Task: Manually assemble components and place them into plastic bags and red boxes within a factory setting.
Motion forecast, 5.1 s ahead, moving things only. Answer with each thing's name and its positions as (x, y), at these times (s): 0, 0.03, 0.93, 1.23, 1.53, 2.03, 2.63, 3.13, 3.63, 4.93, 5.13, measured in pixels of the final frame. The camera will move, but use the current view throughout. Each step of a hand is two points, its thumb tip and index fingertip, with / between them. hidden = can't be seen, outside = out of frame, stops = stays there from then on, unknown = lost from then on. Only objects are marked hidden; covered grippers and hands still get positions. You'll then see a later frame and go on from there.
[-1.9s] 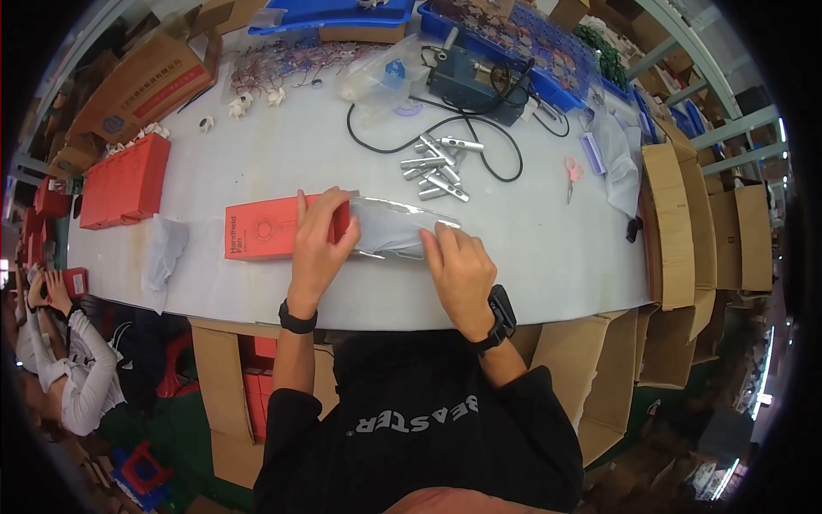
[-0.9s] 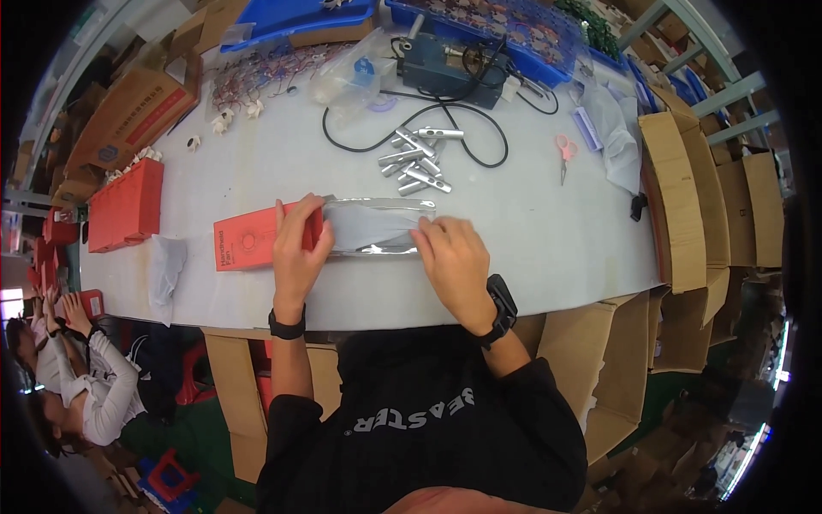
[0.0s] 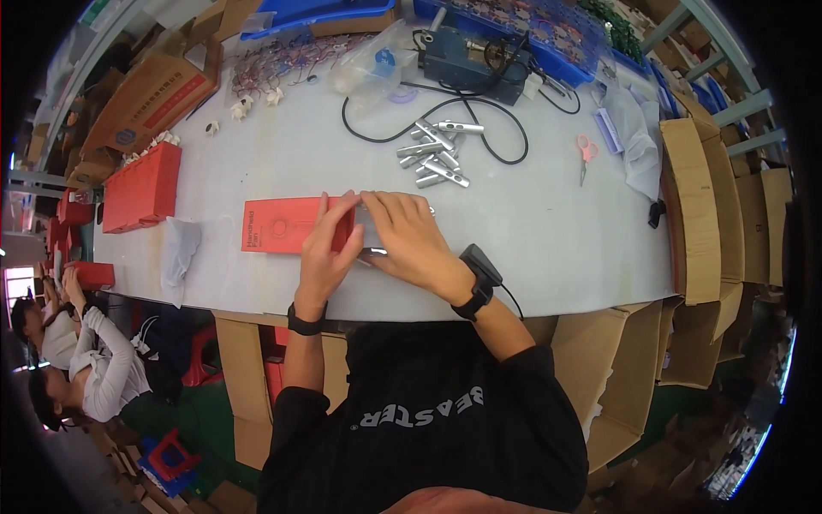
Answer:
red handheld fan box: (295, 225) (295, 225) (294, 228) (291, 225) (314, 243) (315, 243) (355, 282) (356, 282) (351, 283) (361, 275) (367, 279)
clear plastic tray with wrapped fan: (366, 227) (366, 229) (376, 233) (367, 227) (340, 227) (320, 240) (362, 282) (361, 296) (348, 281) (357, 261) hidden
left hand: (358, 228)/(354, 200) (359, 229)/(356, 201) (362, 234)/(352, 204) (339, 232)/(331, 208) (287, 230)/(296, 241) (259, 216)/(291, 236) (300, 260)/(336, 230) (336, 269)/(320, 227) (357, 315)/(324, 276) (343, 285)/(316, 243) (346, 286)/(334, 248)
right hand: (380, 257)/(367, 192) (380, 259)/(369, 192) (392, 265)/(405, 200) (390, 265)/(403, 203) (386, 294)/(403, 229) (397, 273)/(393, 258) (397, 304)/(405, 261) (383, 334)/(376, 283) (376, 346)/(343, 259) (388, 272)/(386, 203) (378, 278)/(365, 245)

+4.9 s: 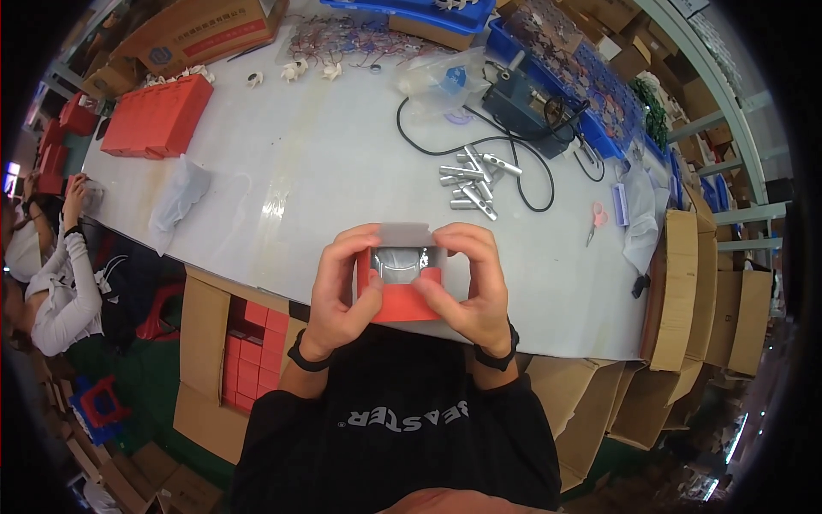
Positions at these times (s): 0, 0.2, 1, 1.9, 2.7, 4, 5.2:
red handheld fan box: (401, 278) (403, 283) (408, 288) (410, 283) (410, 284) (409, 290) (334, 244)
left hand: (374, 283)/(363, 234) (374, 284)/(379, 243) (382, 278)/(398, 250) (387, 272)/(400, 238) (391, 274)/(400, 241) (399, 309)/(391, 237) (309, 299)/(284, 244)
right hand: (424, 281)/(454, 218) (413, 284)/(413, 250) (413, 299)/(414, 253) (412, 284)/(410, 246) (418, 275)/(410, 246) (421, 293)/(408, 261) (386, 289)/(377, 253)

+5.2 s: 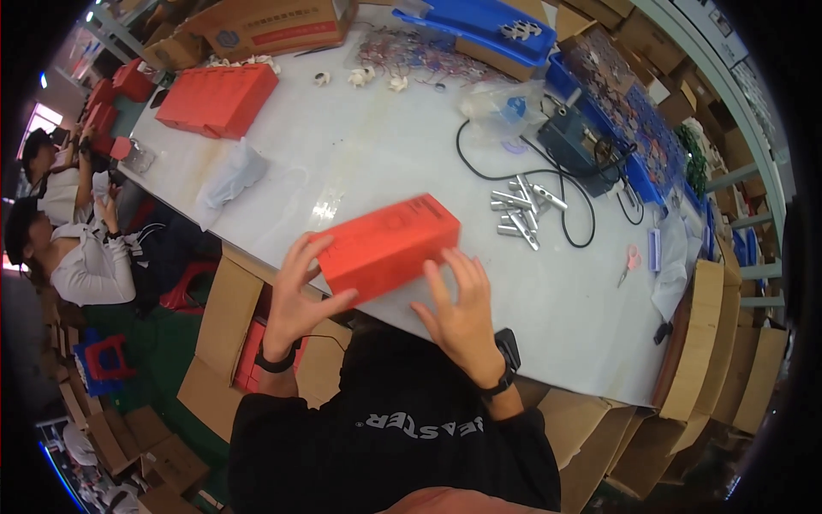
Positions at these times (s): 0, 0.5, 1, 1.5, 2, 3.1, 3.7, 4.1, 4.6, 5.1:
red handheld fan box: (387, 248) (261, 91) (278, 105) stops
white translucent plastic bag: (232, 177) (232, 177) (232, 177) (310, 226) (464, 290) (441, 235) (442, 248) (442, 247) (437, 247) (435, 247)
silver handheld fan: hidden hidden hidden hidden (449, 309) (484, 299) (478, 295) (476, 292) (476, 294) (481, 300)
left hand: (352, 296)/(337, 240) (254, 116)/(226, 99) (230, 157)/(225, 148) (305, 230)/(286, 184) (423, 247)/(417, 245) (468, 306)/(488, 271) (468, 306)/(479, 265) stops
right hand: (428, 299)/(428, 262) (453, 320)/(472, 293) (454, 317)/(467, 297) (415, 345)/(424, 313) (444, 352)/(483, 299) (507, 357)/(525, 331) (491, 310)/(498, 311) (485, 313)/(493, 309) (490, 328)/(497, 309) (493, 321)/(500, 316)

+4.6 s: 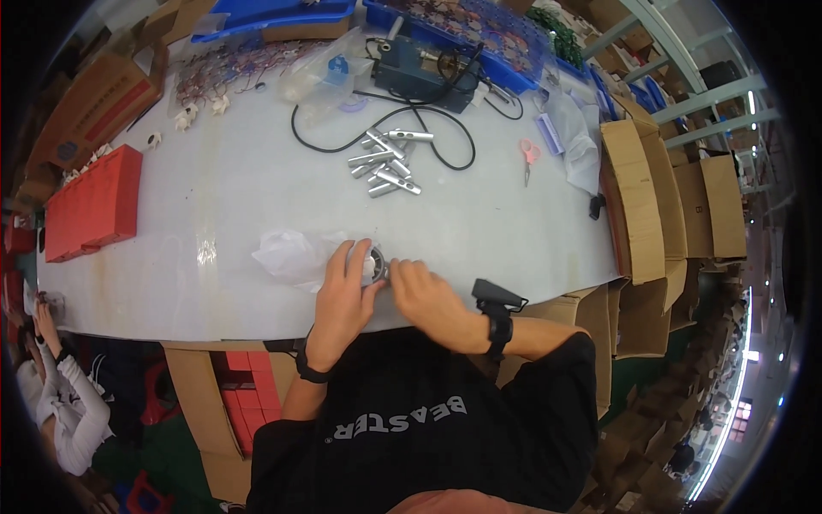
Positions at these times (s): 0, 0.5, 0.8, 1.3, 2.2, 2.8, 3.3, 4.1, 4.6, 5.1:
white translucent plastic bag: (295, 258) (297, 257) (298, 257) (299, 258) (296, 258) (279, 255) (266, 259) (252, 260) (250, 264) (244, 263)
silver handheld fan: (380, 267) (388, 270) (386, 268) (387, 268) (390, 271) (372, 290) (348, 288) (304, 286) (302, 287) (309, 285)
silver fan handle cover: hidden (397, 273) (394, 271) (394, 272) (395, 272) (389, 303) (367, 300) (322, 299) (320, 301) (330, 299)
right hand: (412, 291)/(408, 270) (410, 284)/(415, 275) (415, 286)/(414, 276) (419, 289)/(412, 276) (423, 289)/(420, 269) (400, 295)/(396, 269) (387, 259)/(381, 237) (374, 370)/(361, 351) (375, 360)/(359, 344) (370, 352)/(364, 347)

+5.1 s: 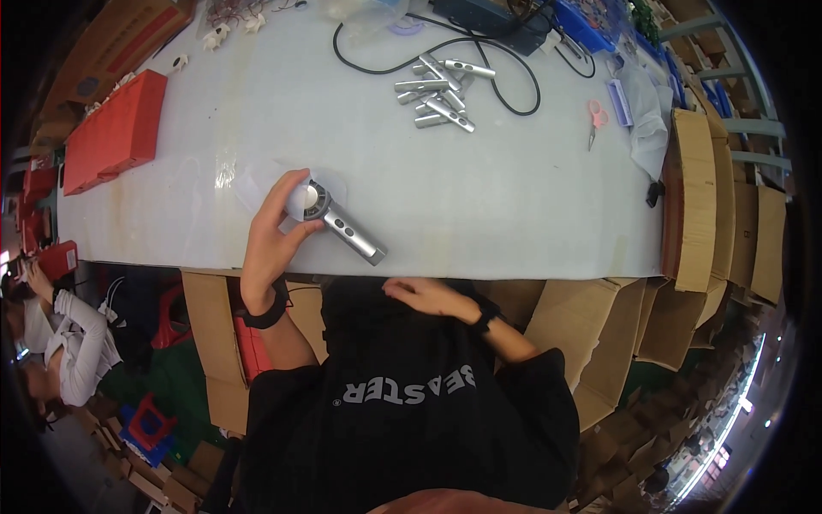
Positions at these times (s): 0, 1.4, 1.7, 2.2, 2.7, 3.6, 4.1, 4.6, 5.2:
white translucent plastic bag: (266, 188) (273, 191) (270, 188) (271, 187) (269, 188) (287, 190) stops
silver handheld fan: (335, 217) (351, 219) (350, 219) (351, 219) (355, 223) (361, 227) stops
silver fan handle cover: (356, 235) (368, 235) (363, 234) (367, 232) (390, 233) (544, 244) (537, 241) (545, 242) (647, 252)
left hand: (319, 226)/(306, 175) (345, 231)/(328, 174) (342, 229)/(329, 177) (344, 230)/(328, 175) (343, 229)/(326, 181) (359, 241)/(356, 234) (358, 239)/(354, 233) (363, 239)/(360, 232) (339, 239)/(341, 231)
right hand: (392, 297)/(386, 291) (356, 238)/(357, 215) (361, 238)/(362, 215) (359, 236)/(364, 212) (376, 247)/(383, 218) (547, 232)/(557, 213) (540, 228)/(550, 207) (547, 235)/(559, 213) (667, 248)/(669, 236)

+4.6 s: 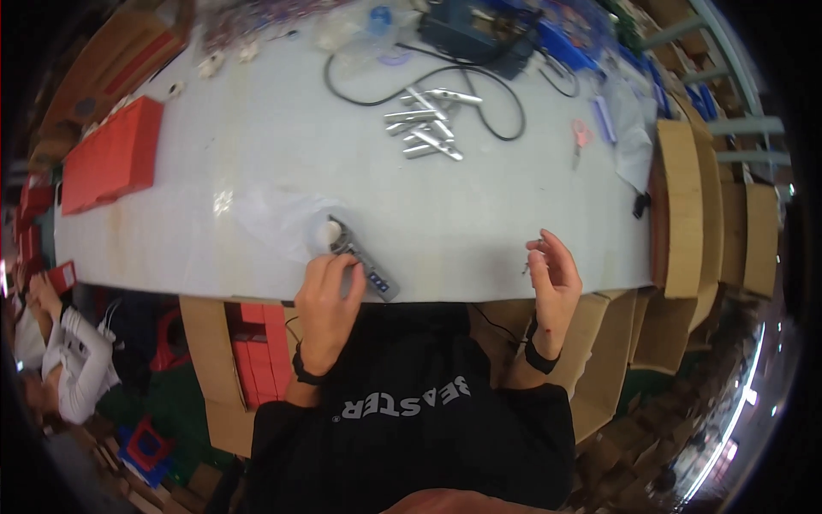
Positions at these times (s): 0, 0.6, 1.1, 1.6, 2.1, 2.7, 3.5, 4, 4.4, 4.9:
silver fan handle cover: (530, 261) (631, 263) hidden hidden hidden hidden hidden hidden hidden hidden
silver fan handle cover: (439, 144) (439, 144) (439, 144) (435, 143) (407, 299) (366, 269) (366, 272) (370, 276) stops
left hand: (355, 268)/(352, 262) (332, 269)/(334, 261) (333, 274)/(334, 265) (341, 276)/(340, 267) (370, 291)/(370, 278) (355, 279)/(331, 257) (354, 262)/(311, 230) (354, 260)/(311, 227) stops
right hand: (532, 254)/(543, 232) (652, 256)/(652, 245) (689, 210)/(699, 210) (446, 158)/(454, 147) (424, 280)/(414, 263) (385, 274)/(382, 265) (380, 273)/(380, 261) (370, 257)/(373, 252) (367, 259)/(374, 255) (365, 266)/(374, 261)

